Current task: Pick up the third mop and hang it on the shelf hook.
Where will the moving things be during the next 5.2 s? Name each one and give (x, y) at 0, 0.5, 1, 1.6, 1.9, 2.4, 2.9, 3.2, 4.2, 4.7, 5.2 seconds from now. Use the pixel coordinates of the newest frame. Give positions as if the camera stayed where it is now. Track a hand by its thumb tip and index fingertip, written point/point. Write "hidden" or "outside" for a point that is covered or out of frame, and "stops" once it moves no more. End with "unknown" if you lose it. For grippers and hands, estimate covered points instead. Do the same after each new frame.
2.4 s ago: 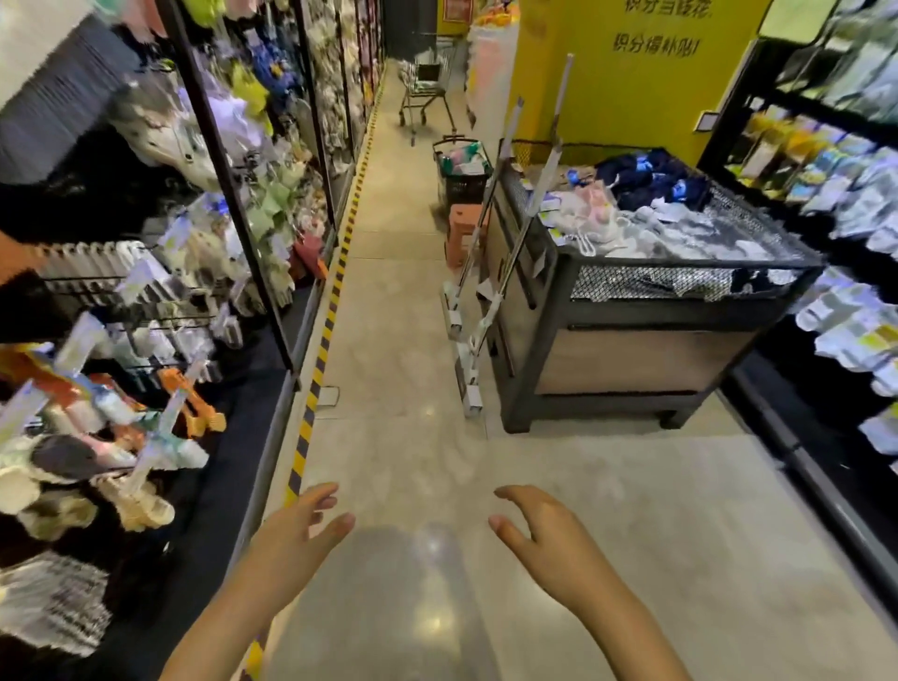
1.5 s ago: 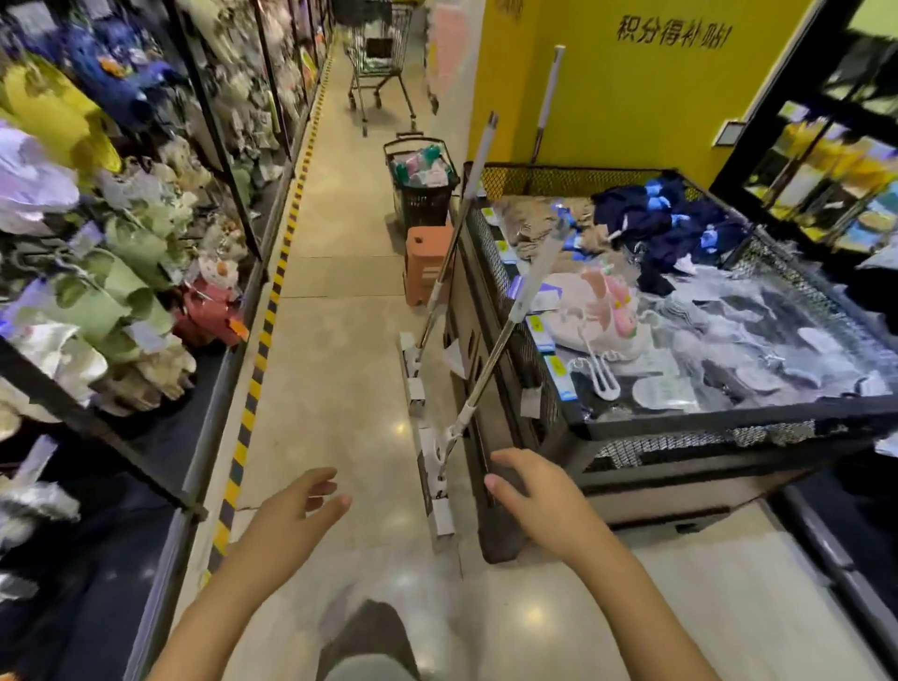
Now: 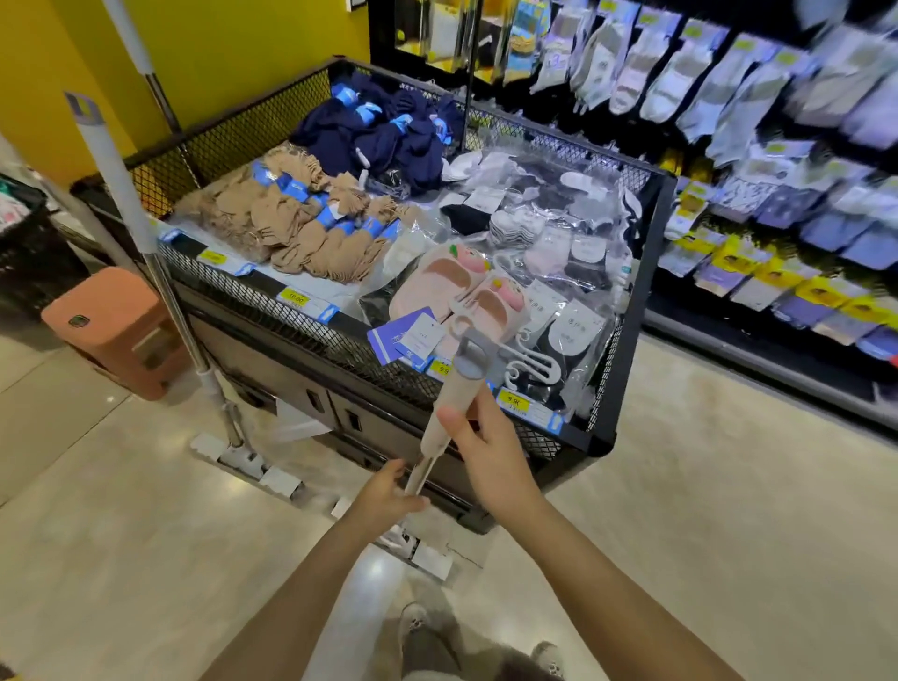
steel mop with white grip: (420, 477) (510, 505) (762, 672) outside outside outside hidden hidden hidden hidden hidden
left hand: (425, 503)/(403, 465) (574, 554)/(572, 532) outside outside unknown
right hand: (437, 410)/(437, 397) (740, 462)/(719, 445) outside unknown

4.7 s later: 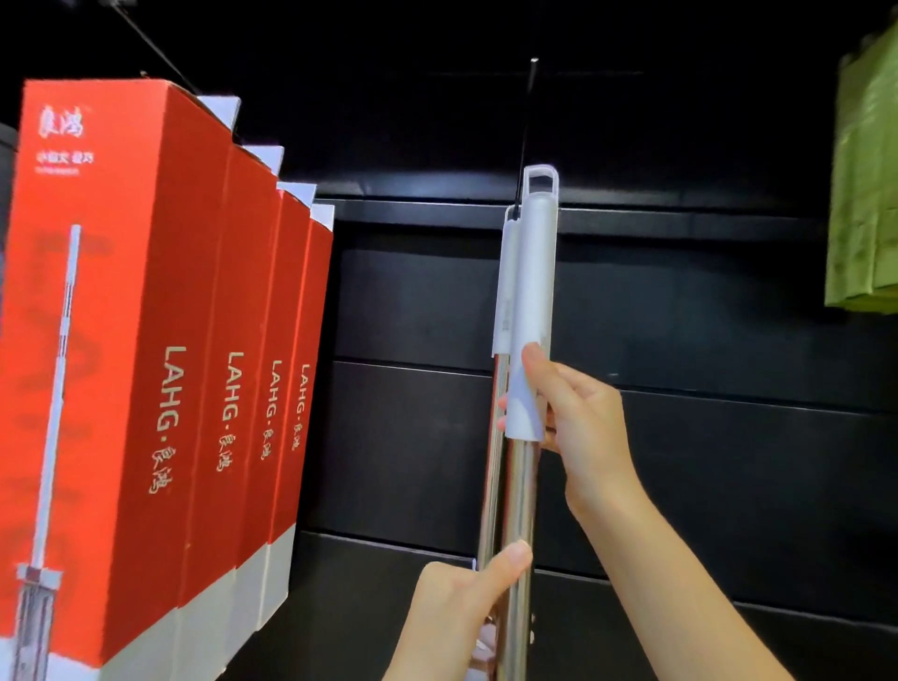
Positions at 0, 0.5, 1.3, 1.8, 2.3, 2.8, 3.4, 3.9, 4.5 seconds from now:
steel mop with white grip: (515, 632) (523, 568) (505, 490) (497, 514) (491, 526) (479, 517) (488, 525) (490, 538) (489, 537)
left hand: (537, 550)/(506, 622) (536, 464)/(519, 532) (520, 398)/(514, 461) (514, 415)/(511, 474) (515, 422)/(504, 473) (504, 413)/(494, 470) (506, 410)/(499, 446) (505, 410)/(501, 444) (503, 410)/(496, 432)
right hand: (529, 345)/(502, 372) (535, 271)/(518, 304) (518, 214)/(503, 256) (514, 246)/(504, 273) (515, 261)/(505, 278) (504, 279)/(495, 299) (506, 294)/(503, 308) (506, 304)/(506, 318) (508, 314)/(507, 338)

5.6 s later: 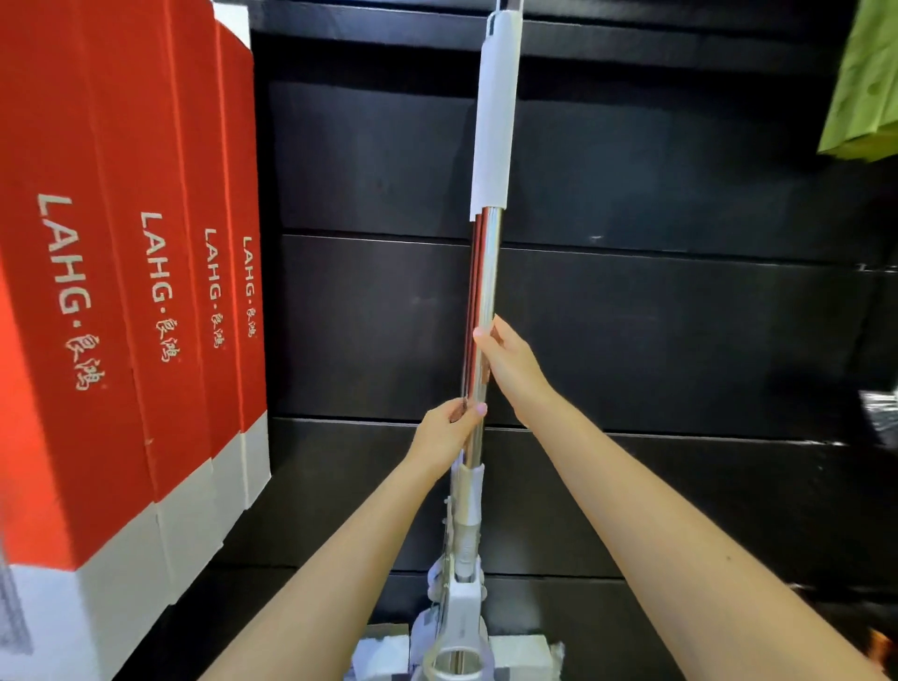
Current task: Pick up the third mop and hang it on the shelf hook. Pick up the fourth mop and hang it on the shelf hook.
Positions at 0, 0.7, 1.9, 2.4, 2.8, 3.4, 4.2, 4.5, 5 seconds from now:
steel mop with white grip: (473, 442) (515, 459) stops
left hand: (484, 404)/(474, 404) outside unknown
right hand: (476, 329)/(481, 319) outside unknown

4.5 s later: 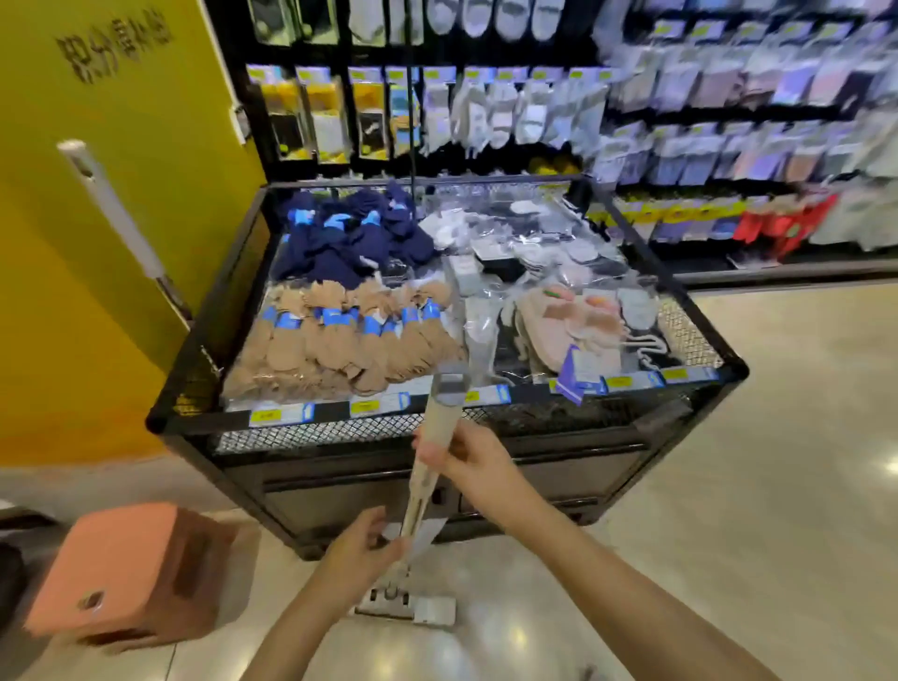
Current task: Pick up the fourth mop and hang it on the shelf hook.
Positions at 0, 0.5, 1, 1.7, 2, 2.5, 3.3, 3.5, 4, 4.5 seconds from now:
steel mop with white grip: (415, 513) (637, 522) outside outside outside outside outside outside outside hidden
left hand: (408, 542)/(387, 510) (731, 522)/(737, 529) outside outside outside outside outside outside unknown
right hand: (412, 445)/(415, 439) outside outside outside outside outside outside unknown

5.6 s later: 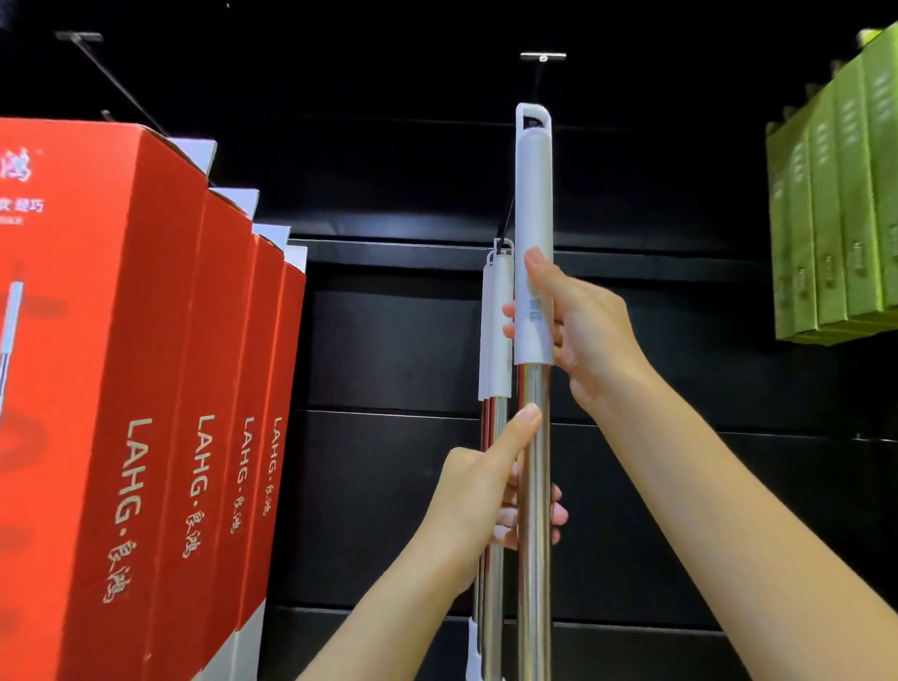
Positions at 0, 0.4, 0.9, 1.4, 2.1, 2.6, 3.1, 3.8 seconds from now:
steel mop with white grip: (533, 604) (529, 606) (517, 618) (506, 598) (513, 595) (490, 641) (494, 651) (501, 663)
left hand: (537, 412)/(554, 488) (533, 426)/(551, 493) (515, 427)/(540, 487) (508, 425)/(521, 471) (509, 425)/(526, 475) (496, 425)/(517, 473) (497, 475)/(506, 489) (528, 631)/(483, 557)
right hand: (526, 250)/(521, 276) (523, 278)/(520, 303) (507, 301)/(504, 324) (496, 319)/(497, 341) (496, 326)/(501, 350) (490, 331)/(496, 357) (497, 402)/(487, 424) (492, 518)/(499, 480)

